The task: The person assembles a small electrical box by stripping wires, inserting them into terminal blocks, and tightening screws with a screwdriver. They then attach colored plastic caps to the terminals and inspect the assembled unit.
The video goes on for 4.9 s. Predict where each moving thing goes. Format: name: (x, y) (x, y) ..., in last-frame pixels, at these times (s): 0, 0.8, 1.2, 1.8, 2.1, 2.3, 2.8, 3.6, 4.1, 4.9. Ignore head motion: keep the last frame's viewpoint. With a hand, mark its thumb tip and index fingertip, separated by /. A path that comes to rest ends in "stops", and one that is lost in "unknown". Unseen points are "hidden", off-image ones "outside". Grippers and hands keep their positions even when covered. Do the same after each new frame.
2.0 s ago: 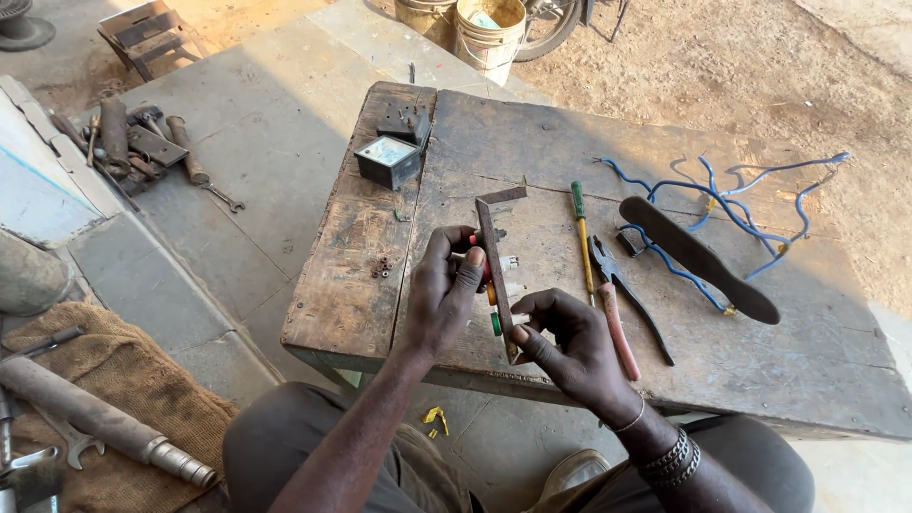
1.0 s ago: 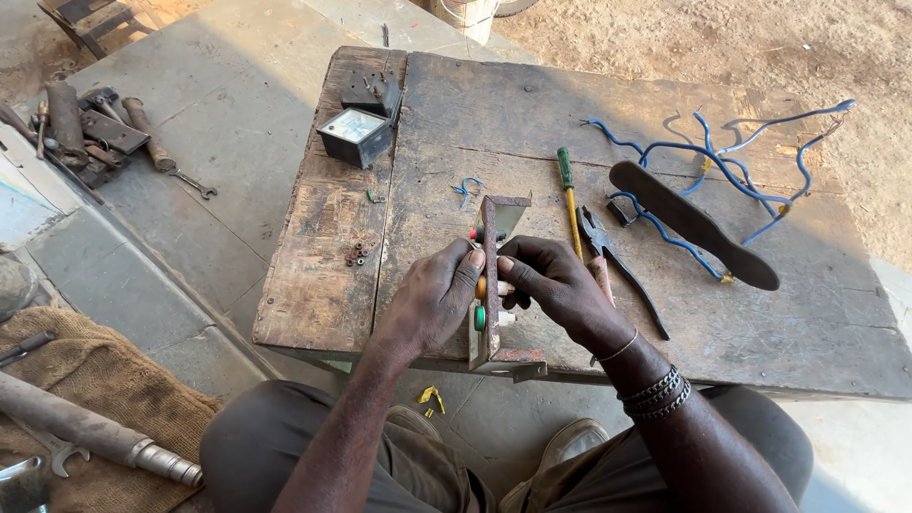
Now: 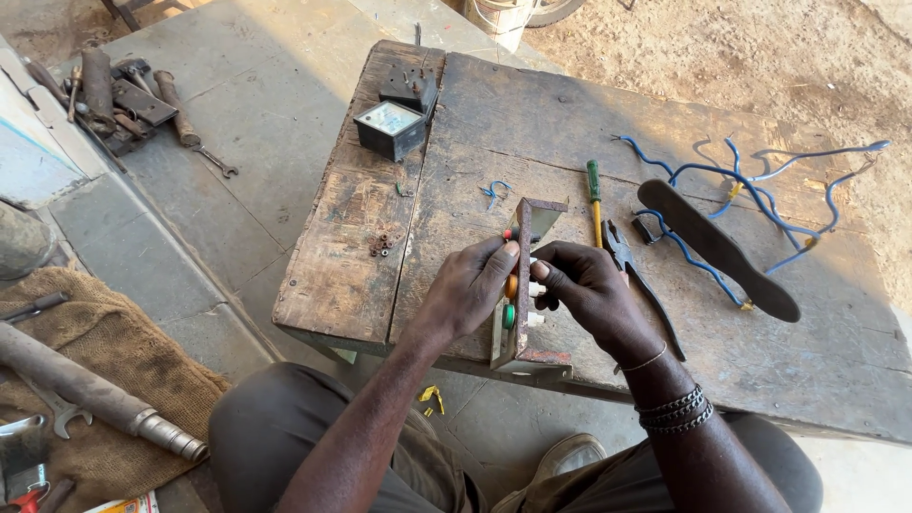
pale green metal panel frame: (524, 285) (524, 286) (525, 288) (532, 270) (530, 271) (528, 288) (533, 263) (526, 249) (527, 273) (527, 276)
red plastic cap: hidden hidden (501, 263) (466, 267) stops
orange plastic cap: (512, 286) (514, 286) (514, 286) (521, 285) (521, 285) (529, 281) (538, 276) (522, 267) hidden hidden
green plastic cap: (509, 316) (509, 316) (510, 317) (515, 311) (512, 308) (513, 313) (520, 302) (518, 293) (516, 307) (511, 310)
left hand: (508, 243)/(511, 274) (510, 246)/(505, 267) (492, 236)/(494, 273) (540, 302)/(504, 253) (533, 288)/(501, 254) (511, 252)/(512, 252) (536, 300)/(502, 246) (517, 283)/(487, 233) (495, 256)/(486, 254) (510, 264)/(508, 283)
right hand: (533, 267)/(519, 270) (536, 257)/(519, 273) (537, 256)/(521, 273) (548, 255)/(520, 261) (544, 257)/(517, 259) (551, 260)/(523, 259) (556, 247)/(533, 241) (560, 238)/(543, 238) (585, 260)/(560, 268) (536, 285)/(526, 295)

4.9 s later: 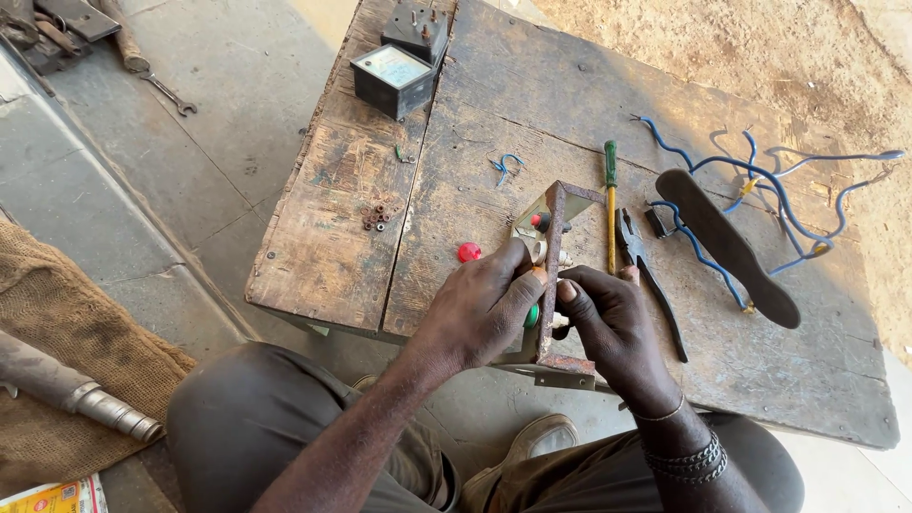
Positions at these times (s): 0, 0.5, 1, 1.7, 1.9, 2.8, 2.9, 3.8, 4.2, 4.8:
pale green metal panel frame: (551, 278) (550, 280) (545, 285) (552, 284) (549, 283) (573, 278) (575, 276) (602, 251) (586, 220) (620, 246)
orange plastic cap: hidden (537, 279) (512, 254) (479, 221) stops
green plastic cap: (532, 315) (531, 314) (530, 316) (534, 320) (514, 307) (441, 261) stops
white plastic lamp holder: (559, 319) (561, 320) (561, 323) (559, 319) (557, 319) (598, 312) (600, 311) (638, 327) (605, 271) hidden
left hand: (542, 266)/(528, 282) (524, 256)/(512, 309) (503, 248)/(475, 257) (534, 308)/(514, 330) (528, 303)/(510, 340) (591, 385)/(557, 306) (595, 390)/(571, 350) (545, 325)/(577, 245) (579, 353)/(580, 248) (580, 384)/(604, 294)
right hand: (561, 288)/(543, 296) (561, 287)/(545, 296) (565, 290)/(548, 304) (559, 330)/(548, 343) (556, 330)/(547, 345) (631, 319)/(605, 323) (640, 316)/(612, 316) (639, 337)/(605, 293) (597, 288)/(611, 254) (595, 314)/(622, 279)

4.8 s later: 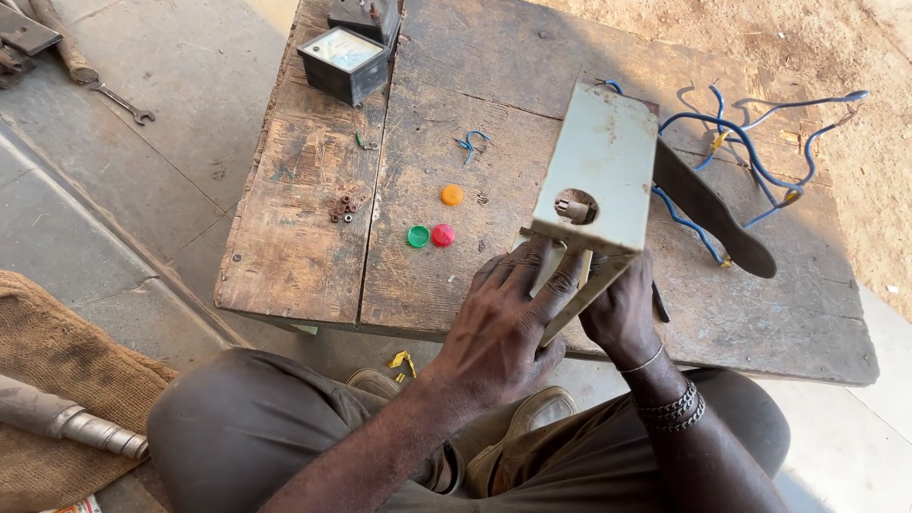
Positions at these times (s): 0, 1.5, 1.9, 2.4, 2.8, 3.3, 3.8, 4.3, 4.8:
pale green metal panel frame: (591, 200) (552, 219) (541, 237) (562, 256) (548, 249) (507, 237) (588, 253) (551, 235) (567, 237)
white plastic lamp holder: hidden (531, 269) (524, 267) (519, 269) (515, 271) (509, 273) (523, 262) (503, 253) (508, 259)
left hand: (566, 342)/(578, 247) (530, 271)/(530, 252) (534, 288)/(523, 274) (525, 275)/(533, 258) (520, 301)/(513, 273) (520, 284)/(519, 270) (531, 273)/(525, 253) (516, 261)/(507, 241) (525, 268)/(511, 250)
right hand: (572, 270)/(595, 232) (553, 261)/(537, 252) (533, 285)/(565, 239) (501, 297)/(548, 219) (521, 270)/(534, 242) (524, 278)/(527, 244) (563, 249)/(539, 237) (524, 253)/(529, 227) (523, 267)/(525, 234)

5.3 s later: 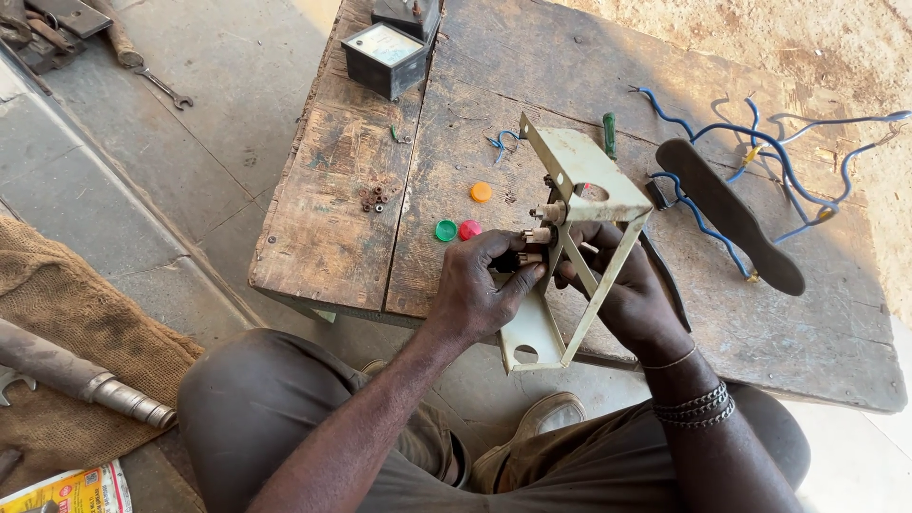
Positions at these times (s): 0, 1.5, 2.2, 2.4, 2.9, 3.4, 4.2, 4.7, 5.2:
pale green metal panel frame: (577, 235) (603, 234) (582, 227) (568, 220) (554, 213) (550, 205) (569, 231) (570, 223) (577, 217)
right hand: (560, 262)/(556, 242) (569, 249)/(564, 274) (569, 260)/(566, 240) (562, 268)/(563, 235) (554, 261)/(544, 239) (548, 262)/(544, 242) (563, 256)/(549, 241) (557, 257)/(541, 253) (560, 270)/(560, 251)

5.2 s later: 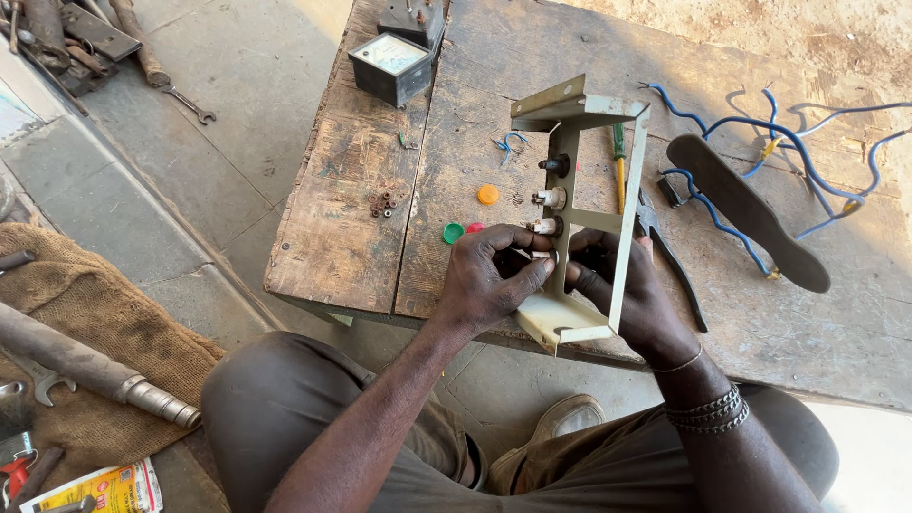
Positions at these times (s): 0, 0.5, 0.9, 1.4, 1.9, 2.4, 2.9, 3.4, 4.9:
pale green metal panel frame: (581, 217) (581, 204) (586, 207) (583, 204) (584, 201) (583, 196) (578, 191) (587, 193) (572, 213)
white plastic lamp holder: (542, 255) (545, 251) (547, 254) (548, 253) (549, 250) (551, 251) hidden hidden (595, 264)
left hand: (549, 265)/(546, 246) (551, 263)/(549, 245) (553, 263)/(549, 244) (555, 263)/(552, 245) (555, 263)/(551, 245) (555, 261)/(552, 245) (574, 257)/(573, 238) (575, 267)/(578, 242) (556, 250)/(543, 237)
right hand: (565, 270)/(566, 250) (589, 250)/(577, 241) (577, 253)/(570, 256) (597, 252)/(584, 235) (591, 264)/(592, 238) (578, 268)/(578, 244) (609, 256)/(597, 236) (600, 264)/(599, 245) (598, 268)/(601, 257)

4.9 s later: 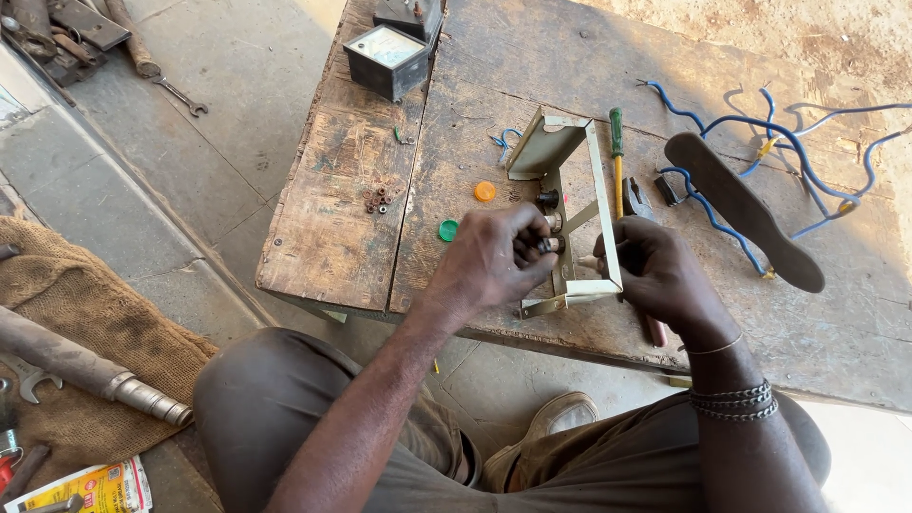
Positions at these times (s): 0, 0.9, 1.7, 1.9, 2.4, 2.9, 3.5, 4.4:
green plastic cap: (447, 229) (488, 235) (580, 294) (573, 279) (585, 294) (580, 298) (577, 303) (571, 293)
white plastic lamp holder: (590, 262) (655, 307) (589, 295) (592, 296) (596, 297) (592, 302) stops
left hand: (551, 248)/(538, 234) (497, 256)/(493, 234) (567, 300)/(575, 273) (559, 287)/(561, 261) (565, 316)/(575, 284) (566, 320)/(570, 292) (562, 319)/(568, 288) (569, 348)/(579, 317)
right hand: (593, 266)/(596, 255) (649, 327)/(672, 290) (579, 312)/(610, 296) (581, 314)/(613, 295) (587, 315)/(618, 293) (579, 319)/(608, 302) (582, 327)/(605, 310) (581, 313)/(609, 308)

